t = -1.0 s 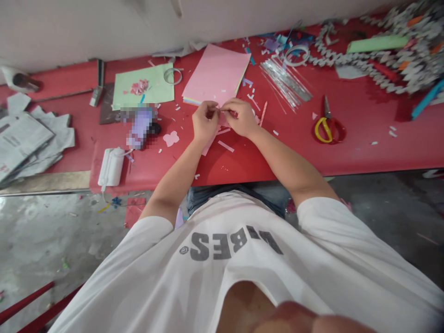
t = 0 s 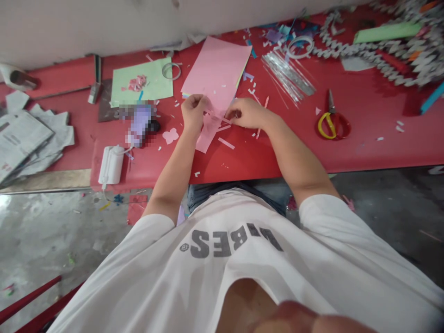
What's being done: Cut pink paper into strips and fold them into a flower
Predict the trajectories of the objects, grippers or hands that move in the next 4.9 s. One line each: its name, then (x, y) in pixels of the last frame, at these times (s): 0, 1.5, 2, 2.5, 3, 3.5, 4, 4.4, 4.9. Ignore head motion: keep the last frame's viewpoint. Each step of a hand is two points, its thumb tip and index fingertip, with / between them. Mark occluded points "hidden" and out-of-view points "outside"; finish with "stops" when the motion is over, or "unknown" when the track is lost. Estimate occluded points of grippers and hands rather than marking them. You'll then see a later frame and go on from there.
fringed pink paper piece: (214, 114) (201, 103) (202, 104) (203, 106) (206, 105) (220, 105) (219, 109) (221, 108) (223, 108)
short pink paper strip: (224, 128) (224, 128) (214, 156) (213, 155) (219, 125) (225, 102) (223, 106) (224, 104) (228, 101)
left hand: (206, 93)/(205, 100) (173, 90)/(191, 100) (175, 92)/(192, 97) (180, 94)/(195, 99) (189, 92)/(202, 100) (222, 101)/(218, 105) (219, 100)/(215, 105) (220, 100)/(216, 105) (214, 94)/(219, 106)
right hand: (225, 122)/(226, 118) (229, 124)/(222, 127) (218, 142)/(219, 133) (213, 156)/(215, 153) (215, 126)/(214, 128) (220, 95)/(222, 106) (222, 110)/(222, 113) (219, 105)/(225, 113) (225, 100)/(228, 107)

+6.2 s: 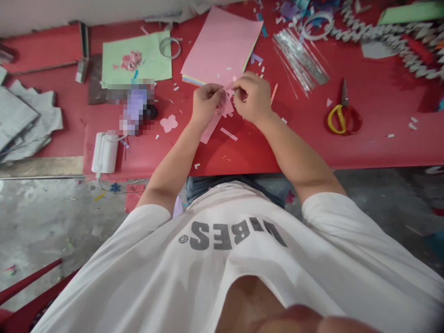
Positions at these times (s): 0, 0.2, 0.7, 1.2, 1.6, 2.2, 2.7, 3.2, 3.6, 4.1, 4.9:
left hand: (225, 84)/(223, 93) (228, 91)/(225, 93) (228, 98)/(228, 91) (229, 93)/(229, 91) (232, 85)/(227, 96) (228, 85)/(225, 93) (229, 87)/(227, 91) (227, 105)/(231, 99) (227, 104)/(228, 102) (226, 104)/(228, 96) (229, 101)/(231, 100)
right hand: (227, 90)/(230, 92) (223, 92)/(228, 93) (224, 84)/(235, 95) (225, 90)/(235, 97) (227, 86)/(236, 95) (232, 78)/(240, 90) (230, 81)/(236, 89) (236, 98)/(240, 103) (242, 85)/(242, 89) (236, 102)/(235, 103) (234, 101)/(234, 101)

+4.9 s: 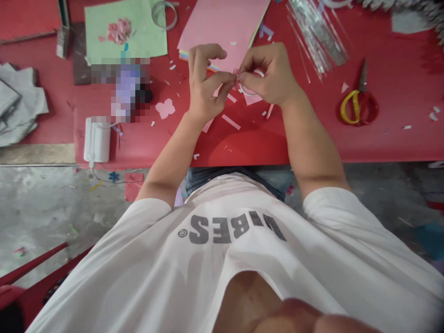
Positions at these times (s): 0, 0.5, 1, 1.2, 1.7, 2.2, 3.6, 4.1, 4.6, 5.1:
fringed pink paper piece: (234, 79) (235, 83) (236, 87) (236, 84) (235, 80) (229, 65) (237, 64) (237, 66) (238, 70) (238, 75)
left hand: (233, 81)/(235, 81) (236, 82)/(236, 84) (237, 80)/(239, 82) (232, 76)/(233, 77) (228, 79)/(233, 71) (214, 41)/(227, 71) (231, 70)/(230, 79) (232, 74)/(231, 83) (232, 78)/(234, 83) (233, 79)/(236, 74)
right hand: (239, 82)/(239, 82) (239, 87)/(238, 86) (235, 86)/(242, 81) (238, 80)/(245, 74) (243, 67)/(242, 70) (237, 73)/(230, 79) (239, 79)/(234, 76) (242, 83)/(244, 58) (244, 84)/(241, 62) (241, 80)/(239, 76)

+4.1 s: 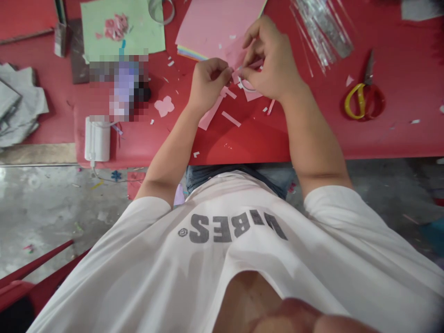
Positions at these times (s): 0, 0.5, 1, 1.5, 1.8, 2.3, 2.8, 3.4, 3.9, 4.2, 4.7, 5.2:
fringed pink paper piece: (236, 61) (237, 65) (237, 71) (236, 66) (238, 71) (237, 78) (235, 80) (234, 81) stops
left hand: (231, 69)/(230, 78) (231, 73)/(233, 78) (232, 75)/(235, 69) (232, 72)/(235, 65) (230, 69)/(232, 64) (233, 70)/(232, 65) (235, 70)/(232, 64) (233, 75)/(231, 65) (232, 73)/(231, 63) (229, 73)/(230, 60) stops
right hand: (242, 78)/(243, 52) (243, 79)/(240, 56) (241, 76)/(238, 71) (238, 70)/(239, 74) (241, 67)/(245, 50) (241, 72)/(238, 70) (235, 71)/(238, 71) (237, 71)/(234, 71) (239, 70)/(233, 71) (233, 71)/(235, 70) (230, 71)/(234, 71) (229, 71)/(232, 71)

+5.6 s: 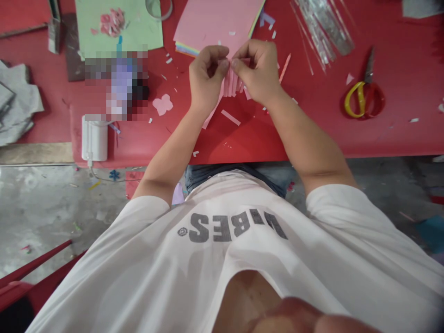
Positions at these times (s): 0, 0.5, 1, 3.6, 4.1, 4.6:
fringed pink paper piece: (230, 77) (231, 77) (232, 76) (213, 60) (212, 57) (222, 60)
left hand: (225, 65)/(227, 53) (227, 66)/(228, 54) (229, 63)/(230, 53) (218, 58)/(215, 61) (219, 57)/(213, 63) (221, 60)/(217, 65)
right hand: (231, 64)/(233, 68) (231, 62)/(235, 66) (233, 60)/(236, 65) (210, 182)/(217, 186) unknown

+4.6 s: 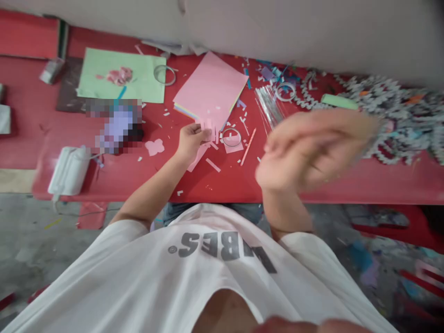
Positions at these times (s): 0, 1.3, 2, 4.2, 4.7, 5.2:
right hand: (281, 136)/(258, 126) (214, 137)/(218, 143) (215, 136)/(218, 143) unknown

